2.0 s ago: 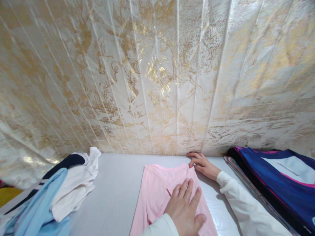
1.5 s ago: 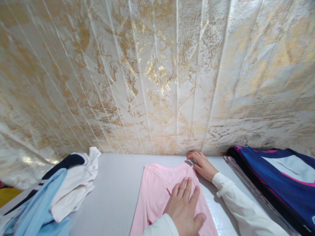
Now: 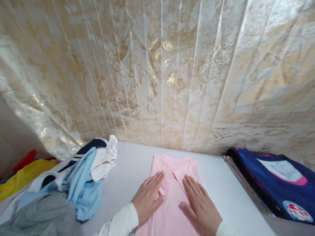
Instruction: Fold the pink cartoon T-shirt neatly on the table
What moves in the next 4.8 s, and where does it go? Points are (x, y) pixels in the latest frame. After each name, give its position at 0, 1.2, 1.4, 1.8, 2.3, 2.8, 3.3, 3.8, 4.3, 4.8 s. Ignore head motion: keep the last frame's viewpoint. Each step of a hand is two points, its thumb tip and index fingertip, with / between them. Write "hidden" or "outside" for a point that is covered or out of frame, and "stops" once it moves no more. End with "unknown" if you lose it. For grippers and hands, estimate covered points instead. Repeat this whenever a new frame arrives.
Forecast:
pink cartoon T-shirt: (173, 211) (173, 208) (172, 206) (173, 206) (173, 205) (173, 207) stops
left hand: (164, 196)/(166, 175) (156, 189)/(160, 194) (156, 190)/(162, 193) (161, 192)/(163, 190) (158, 190)/(161, 191) (158, 190)/(161, 192) (158, 188)/(162, 190) (157, 190)/(162, 191) (164, 193)/(164, 194) (169, 204)/(170, 181)
right hand: (181, 203)/(182, 180) (181, 203)/(181, 181) (182, 198)/(179, 178) (174, 170)/(171, 172) (176, 167)/(172, 169) (178, 173)/(176, 174) (178, 174)/(177, 172) (176, 170)/(176, 172) (178, 165)/(175, 165) (175, 168)/(176, 172)

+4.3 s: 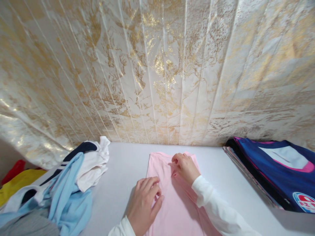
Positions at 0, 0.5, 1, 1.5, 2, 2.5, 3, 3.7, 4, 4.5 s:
left hand: (161, 196)/(161, 198) (167, 208)/(167, 182) (163, 199)/(162, 179) (164, 205)/(163, 179) (150, 198)/(157, 181) (145, 214)/(154, 200) (144, 213)/(156, 201) (143, 213)/(157, 199) (144, 214)/(156, 197) (149, 217)/(161, 200)
right hand: (175, 163)/(172, 163) (172, 166)/(174, 171) (173, 165)/(174, 169) (162, 179)/(159, 165) (166, 180)/(157, 168) (162, 193)/(158, 195) (163, 192)/(159, 193) (160, 192)/(151, 195) (157, 195)/(148, 196) (169, 183)/(157, 175)

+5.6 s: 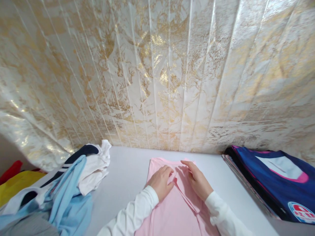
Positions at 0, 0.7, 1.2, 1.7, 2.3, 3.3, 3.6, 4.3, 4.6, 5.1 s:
left hand: (170, 181)/(174, 176) (169, 180)/(178, 179) (203, 222)/(203, 196) (187, 207)/(193, 183) (171, 189)/(181, 178) (184, 193)/(185, 193) (184, 193)/(185, 194) (193, 206)/(188, 192) (183, 190)/(182, 179) (169, 178)/(174, 176)
right hand: (188, 173)/(180, 163) (179, 179)/(180, 163) (196, 166)/(191, 158) (194, 171)/(188, 159) (182, 212)/(181, 182) (190, 197)/(190, 206) (190, 198)/(190, 205) (191, 179)/(186, 167) (184, 185)/(185, 170) (182, 186)/(186, 170)

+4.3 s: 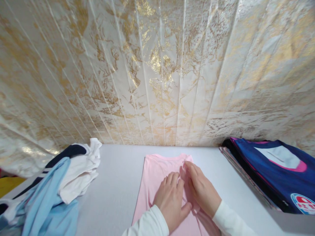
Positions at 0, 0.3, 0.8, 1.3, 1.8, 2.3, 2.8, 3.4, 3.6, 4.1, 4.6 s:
left hand: (192, 205)/(186, 189) (180, 189)/(179, 176) (165, 176)/(171, 174) (172, 171)/(173, 170) (178, 169)/(176, 169) (174, 167)/(174, 166) (172, 168)/(173, 166) (171, 177)/(173, 171) (167, 176)/(171, 170) (166, 181)/(173, 172) (165, 178)/(168, 178)
right hand: (189, 176)/(183, 163) (182, 182)/(183, 166) (180, 183)/(183, 166) (179, 184)/(185, 166) (179, 183)/(185, 165) (179, 183)/(181, 166) (179, 184)/(181, 166) (179, 184)/(181, 166) (178, 185)/(179, 166) (177, 187)/(177, 168) (176, 188)/(177, 168)

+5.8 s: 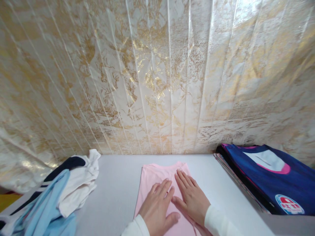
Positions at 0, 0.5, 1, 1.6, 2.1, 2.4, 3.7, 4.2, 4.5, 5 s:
pink cartoon T-shirt: (171, 218) (171, 218) (171, 218) (171, 218) (171, 218) (171, 218) (171, 218) (171, 214) (171, 211) (171, 202)
left hand: (180, 216)/(176, 190) (187, 219)/(183, 190) (193, 225)/(196, 204) (156, 195)/(160, 180) (159, 191)/(161, 175) (165, 211)/(163, 188) unknown
right hand: (172, 198)/(174, 175) (191, 175)/(183, 163) (181, 183)/(181, 169) (172, 194)/(170, 177) (171, 188)/(170, 172) (170, 207)/(169, 184) unknown

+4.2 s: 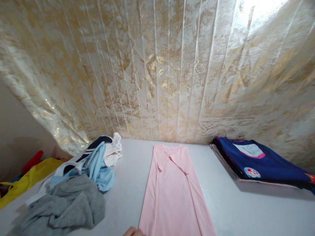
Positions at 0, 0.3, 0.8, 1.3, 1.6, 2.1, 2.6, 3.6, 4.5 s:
pink cartoon T-shirt: (172, 186) (173, 180) (174, 165) (174, 164) (173, 162) (176, 163) (175, 161) (174, 156) (173, 158)

